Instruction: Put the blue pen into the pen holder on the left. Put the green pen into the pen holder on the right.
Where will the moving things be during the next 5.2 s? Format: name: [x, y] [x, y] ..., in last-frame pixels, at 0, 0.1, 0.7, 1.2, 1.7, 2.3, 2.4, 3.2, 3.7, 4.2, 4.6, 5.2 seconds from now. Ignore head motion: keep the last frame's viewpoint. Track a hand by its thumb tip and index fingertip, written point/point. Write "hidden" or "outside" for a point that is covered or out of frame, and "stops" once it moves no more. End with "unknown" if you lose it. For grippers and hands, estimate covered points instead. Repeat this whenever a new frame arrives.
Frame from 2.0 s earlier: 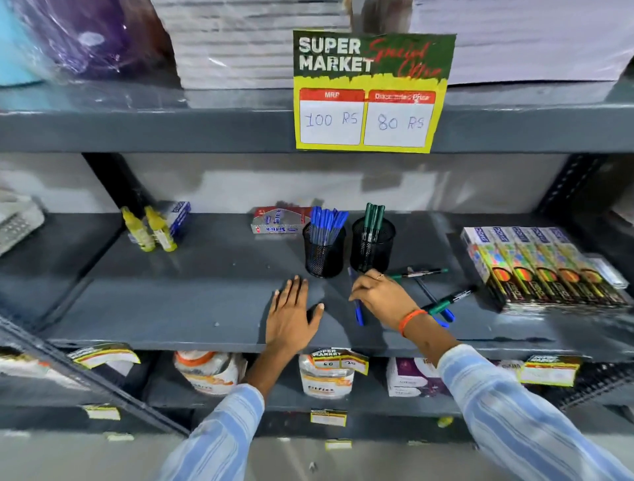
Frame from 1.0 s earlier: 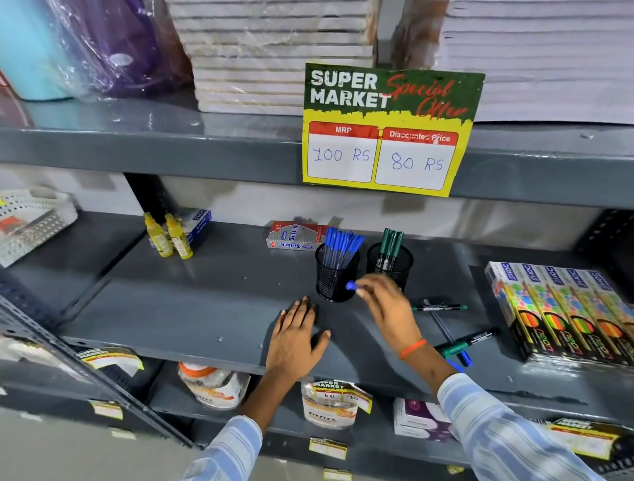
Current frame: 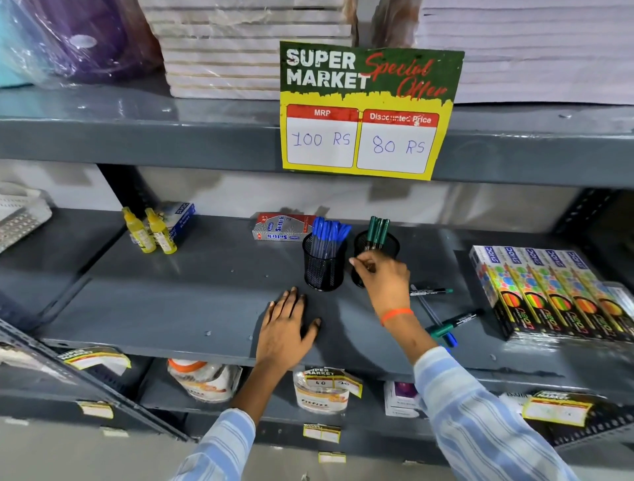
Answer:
blue ballpoint pen: [431, 342] [431, 342] [390, 320] [370, 318] [358, 311] [343, 220] [336, 228] hidden hidden hidden hidden hidden
blue ballpoint pen: [433, 314] [433, 314] [433, 314] [433, 314] [433, 314] [433, 314] [433, 314] [429, 310] [428, 317] [416, 319] [415, 317] [391, 328]
right hand: [353, 260]/[359, 264] [373, 280]/[380, 283] [388, 326]/[394, 322] [384, 320]/[369, 324] [353, 305]/[351, 304] [344, 221]/[345, 219] [340, 228]/[339, 229] [426, 313]/[436, 317] [426, 316]/[431, 312] [415, 327]/[420, 316] [435, 336]/[415, 327] [390, 335]/[380, 328]

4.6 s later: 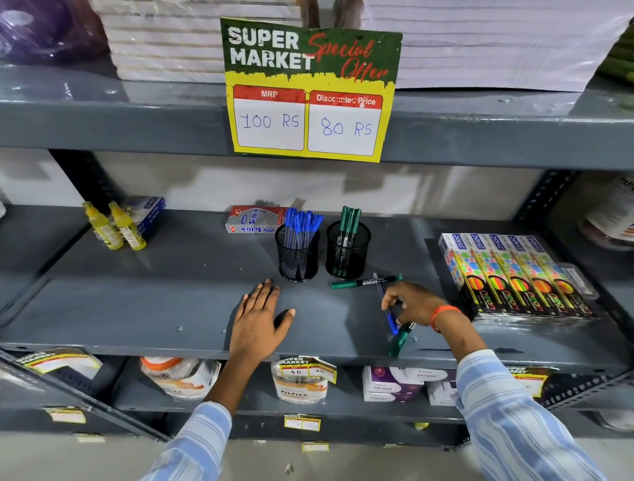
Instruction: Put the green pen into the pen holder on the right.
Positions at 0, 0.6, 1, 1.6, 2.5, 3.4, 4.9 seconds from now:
blue ballpoint pen: [385, 303] [363, 314] [353, 295] [316, 218] hidden hidden hidden
green and black pen: [367, 282] [367, 282] [367, 282] [367, 282] [336, 293] [368, 212] hidden
green and black pen: [405, 334] [405, 334] [405, 334] [405, 334] [405, 334] [405, 334] [372, 271]
right hand: [405, 320]/[386, 313] [362, 321]/[353, 315] [348, 299]/[342, 294] [324, 213]/[334, 181] [331, 284]/[330, 277] [373, 208]/[382, 188] [366, 265]/[368, 244]

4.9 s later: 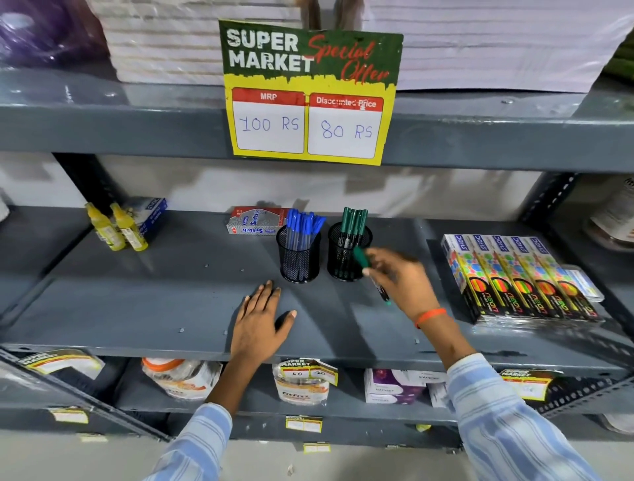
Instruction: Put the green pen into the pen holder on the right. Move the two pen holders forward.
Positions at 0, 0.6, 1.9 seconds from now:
green and black pen: [372, 276] [359, 229] hidden
black mesh holder of blue pens: [299, 256] [299, 256] [298, 283]
black mesh holder of green pens: [348, 253] [348, 253] [353, 283]
left hand: [292, 311]/[277, 287] [291, 310]/[277, 286] [314, 306]/[284, 280]
right hand: [367, 267]/[369, 245] [363, 229]/[370, 200] [341, 308]/[373, 286]

